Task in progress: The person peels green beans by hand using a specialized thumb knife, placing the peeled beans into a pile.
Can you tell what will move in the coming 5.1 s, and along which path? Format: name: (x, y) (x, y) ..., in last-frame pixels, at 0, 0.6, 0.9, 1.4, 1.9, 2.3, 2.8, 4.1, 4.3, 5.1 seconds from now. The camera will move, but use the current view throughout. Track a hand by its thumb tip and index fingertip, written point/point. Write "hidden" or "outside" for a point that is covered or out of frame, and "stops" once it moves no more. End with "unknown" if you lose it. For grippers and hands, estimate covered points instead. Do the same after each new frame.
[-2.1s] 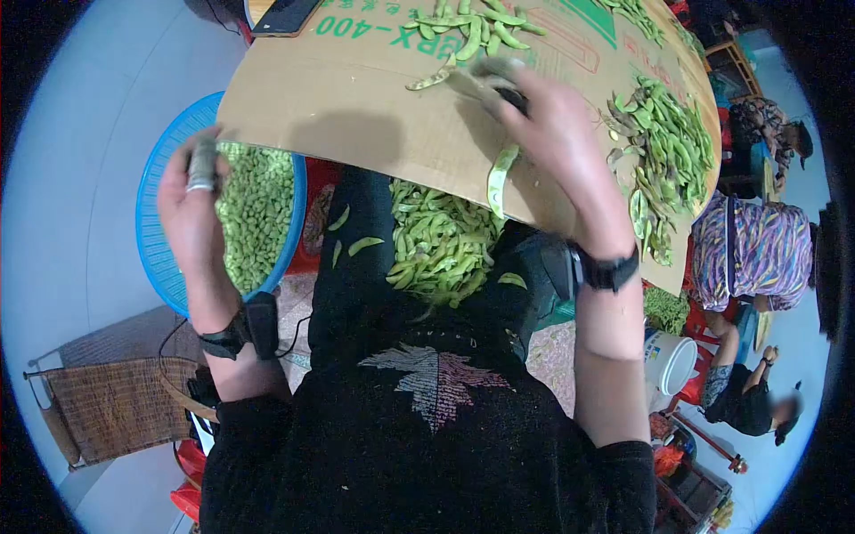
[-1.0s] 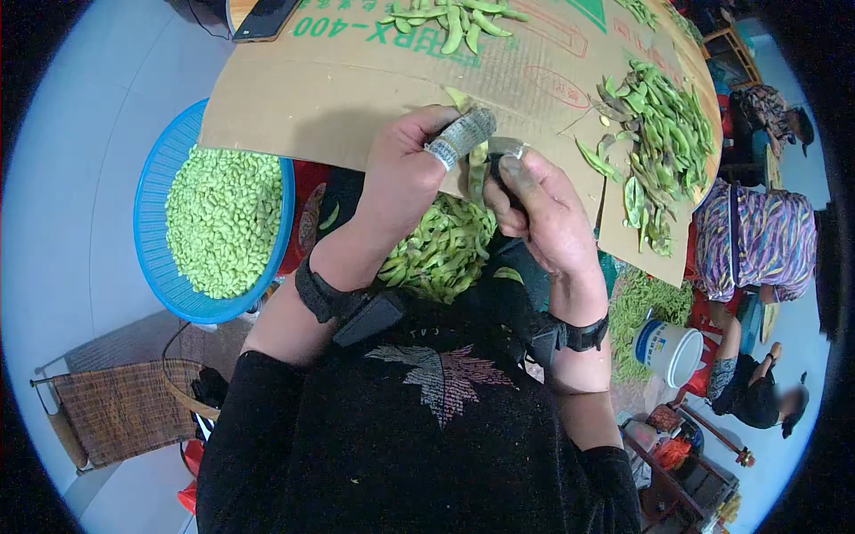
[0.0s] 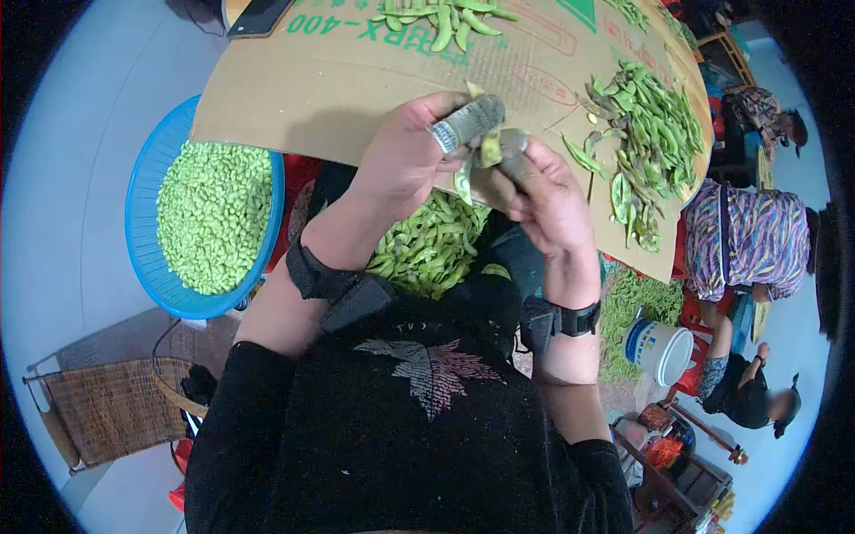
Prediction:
small black thumb knife: (513, 150) (531, 88) (512, 50) (483, 60) (452, 22) (541, 90) (490, 134) (526, 115) (523, 122) (551, 117)
yellowish bean pod: (486, 136) (488, 89) (461, 67) (461, 111) (450, 157) hidden hidden hidden hidden hidden
green bean pod: hidden hidden hidden hidden hidden (506, 66) (459, 86) (491, 104) (495, 108) (502, 123)
handful of shelled beans: hidden hidden (440, 80) hidden hidden hidden hidden (453, 113) (455, 123) hidden
left hand: (467, 122)/(485, 114) (479, 80)/(493, 74) (445, 71)/(463, 60) (453, 93)/(464, 96) (429, 153)/(462, 149) (454, 127)/(488, 110) (442, 77)/(464, 68) (487, 129)/(497, 87) (480, 144)/(499, 92) (461, 114)/(479, 86)
right hand: (505, 150)/(483, 156) (511, 88)/(503, 101) (503, 43)/(499, 54) (452, 62)/(466, 65) (450, 29)/(457, 22) (520, 85)/(512, 89) (492, 107)/(475, 134) (500, 108)/(496, 106) (493, 116)/(492, 109) (527, 111)/(525, 105)

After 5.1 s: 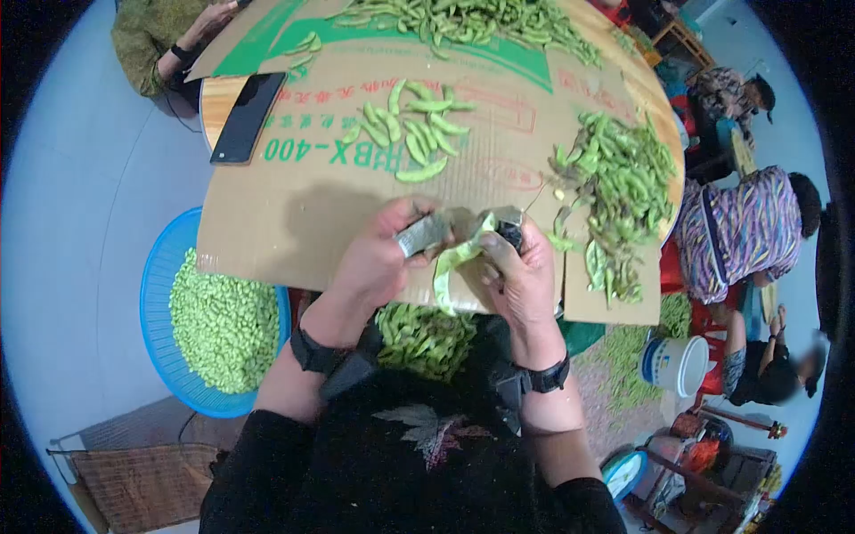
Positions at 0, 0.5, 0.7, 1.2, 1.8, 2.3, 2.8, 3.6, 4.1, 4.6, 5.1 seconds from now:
small black thumb knife: (509, 235) (501, 224) (479, 224) (461, 216) (469, 226) (476, 236) (460, 259) (465, 230) (468, 212) (457, 209) (446, 206)
green bean pod: (466, 248) (463, 262) (448, 270) (433, 275) (443, 293) (443, 293) (443, 293) (443, 293) (443, 293) (443, 293) hidden
green bean pod: hidden hidden hidden hidden hidden (450, 235) (436, 233) (439, 224) (440, 262) hidden hidden
green bean pod: (422, 174) (422, 174) (422, 174) (422, 174) (422, 174) (422, 174) (422, 174) (422, 174) (422, 174) (389, 169) (428, 229)
handful of shelled beans: hidden hidden hidden hidden (375, 229) (389, 230) (404, 231) hidden hidden hidden hidden
left hand: (431, 242)/(442, 211) (440, 256)/(453, 220) (441, 248)/(450, 215) (423, 226)/(438, 221) (371, 206)/(381, 193) (431, 236)/(443, 208) (433, 234)/(434, 208) (435, 241)/(449, 199) (437, 256)/(457, 230) (358, 214)/(363, 191) (396, 261)/(432, 217)
right hand: (486, 235)/(485, 226) (478, 229)/(480, 229) (451, 229)/(449, 228) (440, 221)/(442, 218) (400, 180)/(425, 170) (473, 235)/(458, 239) (461, 252)/(446, 266) (489, 209)/(490, 199) (470, 220)/(459, 215) (407, 187)/(414, 176) (443, 212)/(442, 218)

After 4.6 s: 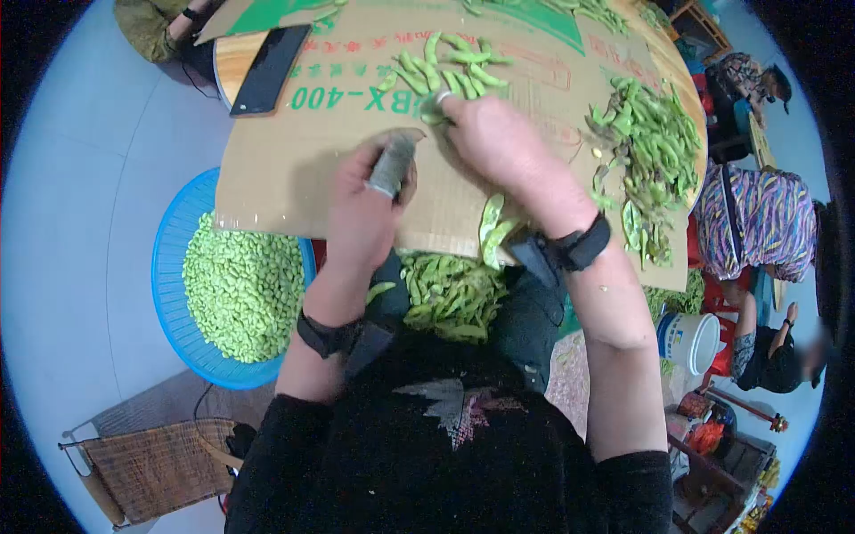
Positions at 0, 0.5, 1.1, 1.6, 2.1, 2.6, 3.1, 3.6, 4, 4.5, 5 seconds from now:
small black thumb knife: (512, 154) (500, 151) (531, 201) (534, 191) (537, 181) (540, 171) (522, 169) (497, 74) (527, 108) (573, 175) (536, 218)
green bean pod: (433, 115) (485, 171) (503, 173) (496, 174) (509, 192) (523, 219) (501, 222) hidden hidden hidden hidden
green bean pod: hidden hidden hidden hidden hidden hidden hidden hidden (485, 57) (544, 192) (507, 189)
left hand: (406, 157)/(411, 132) (446, 207)/(490, 160) (476, 171)/(481, 166) (501, 193)/(498, 187) (496, 199)/(501, 161) (505, 228)/(529, 190) (451, 209)/(464, 192) (224, 281)/(203, 267) (417, 101)/(402, 63) (536, 198)/(552, 164) (501, 184)/(512, 177)
right hand: (452, 133)/(458, 123) (497, 158)/(497, 163) (532, 185)/(526, 201) (514, 202)/(498, 198) (517, 203)/(503, 201) (526, 179)/(517, 162) (504, 182)/(496, 173) (504, 80)/(502, 72) (517, 68)/(517, 66) (566, 180)/(564, 200) (537, 205)/(516, 218)

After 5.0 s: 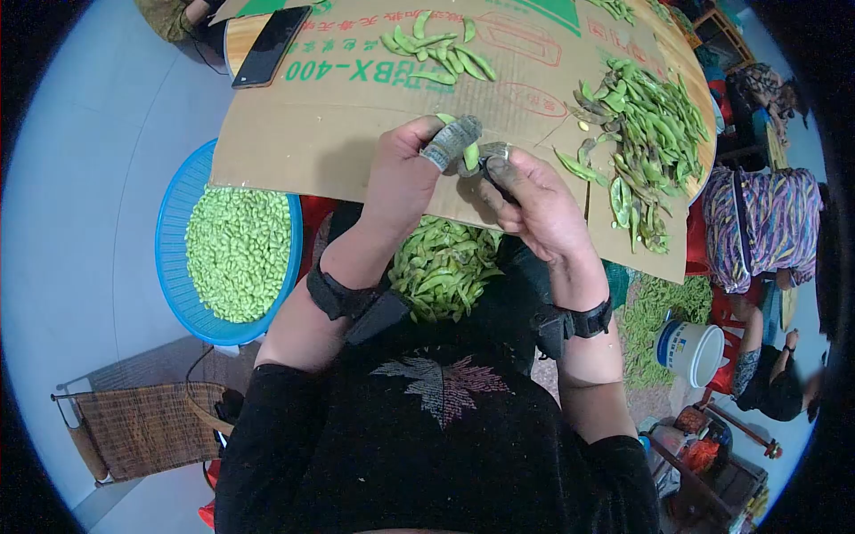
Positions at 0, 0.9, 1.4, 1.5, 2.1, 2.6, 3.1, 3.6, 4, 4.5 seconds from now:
small black thumb knife: (494, 172) (473, 171) (461, 171) (458, 188) (456, 147) (449, 188) (448, 128) (447, 86) (452, 116) (460, 171)
green bean pod: (466, 144) (442, 172) (433, 218) (450, 259) hidden hidden hidden hidden hidden hidden
short green bean pod: hidden (441, 135) (441, 135) (441, 135) (424, 156) (426, 157) (437, 163) (451, 233) hidden hidden
green bean pod: (433, 76) (433, 76) (433, 76) (433, 76) (433, 76) (433, 76) (433, 76) (436, 82) (444, 149) (436, 147)
left hand: (461, 139)/(474, 134) (443, 184)/(455, 151) (416, 203)/(421, 179) (375, 166)/(381, 157) (429, 172)/(436, 138) (426, 152)/(429, 159) (438, 162)/(441, 156) (429, 206)/(453, 191) (423, 160)/(438, 132) (432, 158)/(436, 144)
right hand: (496, 159)/(473, 172) (490, 179)/(479, 174) (459, 186)/(450, 166) (439, 198)/(428, 189) (454, 155)/(433, 151) (454, 177)/(430, 182) (455, 164)/(445, 174) (452, 90)/(461, 86) (457, 140)/(441, 163) (460, 160)/(444, 170)

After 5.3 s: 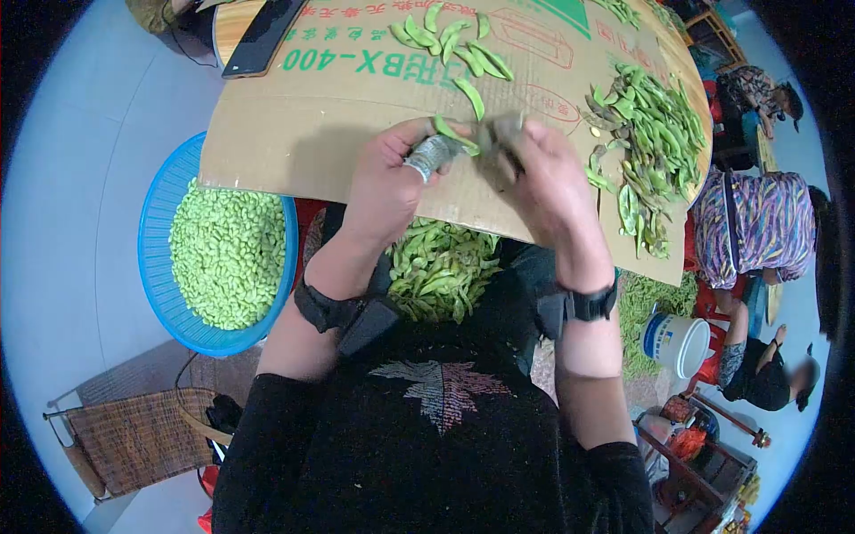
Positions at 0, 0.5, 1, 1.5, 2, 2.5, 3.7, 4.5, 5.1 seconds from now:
small black thumb knife: (494, 150) (495, 134) (498, 180) (503, 168) (532, 128) (553, 98) (506, 176) (548, 124) (527, 116)
green bean pod: (470, 96) (466, 142) (464, 130) (478, 146) (465, 136) (487, 189) hidden hidden hidden
green bean pod: (494, 60) (494, 60) (494, 60) (494, 60) (494, 60) (518, 69) (482, 161) (505, 173) (506, 167)
left hand: (445, 164)/(465, 138) (445, 169)/(466, 134) (458, 146)/(462, 127) (475, 165)/(485, 147) (455, 169)/(466, 143) (479, 198)/(490, 174) (467, 134)/(478, 127) (500, 144)/(498, 96) (436, 123)/(451, 106)
right hand: (503, 123)/(486, 143) (471, 139)/(475, 148) (503, 158)/(482, 178) (497, 170)/(487, 177) (514, 92)/(516, 88) (540, 93)/(540, 90) (502, 169)/(482, 179) (524, 120)/(522, 110) (522, 111)/(507, 112)

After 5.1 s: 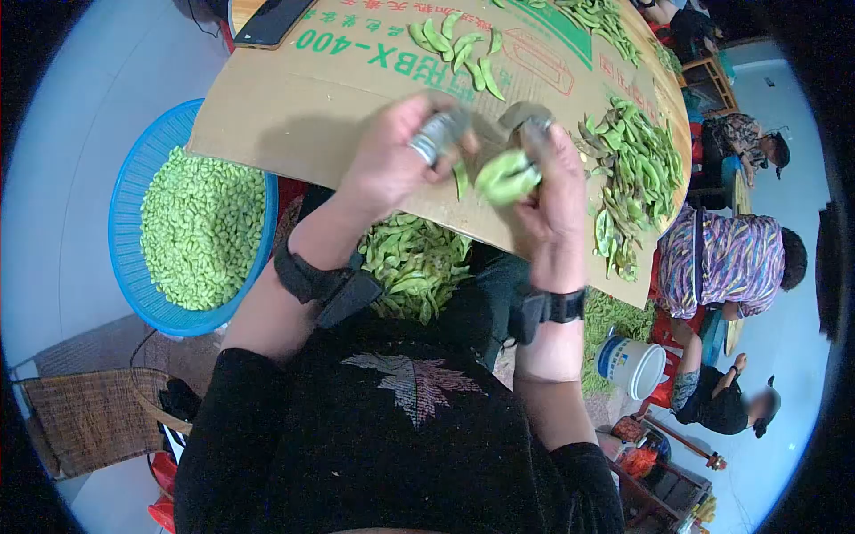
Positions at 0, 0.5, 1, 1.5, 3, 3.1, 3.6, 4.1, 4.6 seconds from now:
small black thumb knife: (532, 133) (520, 153) (507, 174) (499, 181) (527, 145) (536, 136) (494, 88) (524, 156) (499, 187)
green bean pod: (490, 80) (485, 82) (488, 151) (488, 153) (511, 175) (510, 155) hidden hidden hidden
curved green bean pod: hidden hidden (485, 74) (485, 74) (485, 74) (485, 74) (474, 82) (489, 134) (479, 148)
left hand: (448, 125)/(464, 112) (414, 115)/(428, 104) (473, 132)/(483, 122) (486, 142)/(495, 141) (486, 171)/(499, 147) (475, 160)/(485, 133) (433, 139)/(458, 98) (487, 147)/(497, 138) (467, 137)/(475, 126)
right hand: (529, 128)/(513, 126) (487, 94)/(503, 86) (509, 152)/(489, 165) (499, 174)/(486, 183) (523, 153)/(517, 136) (529, 139)/(527, 127) (491, 95)/(499, 88) (507, 150)/(494, 150) (503, 170)/(480, 187)

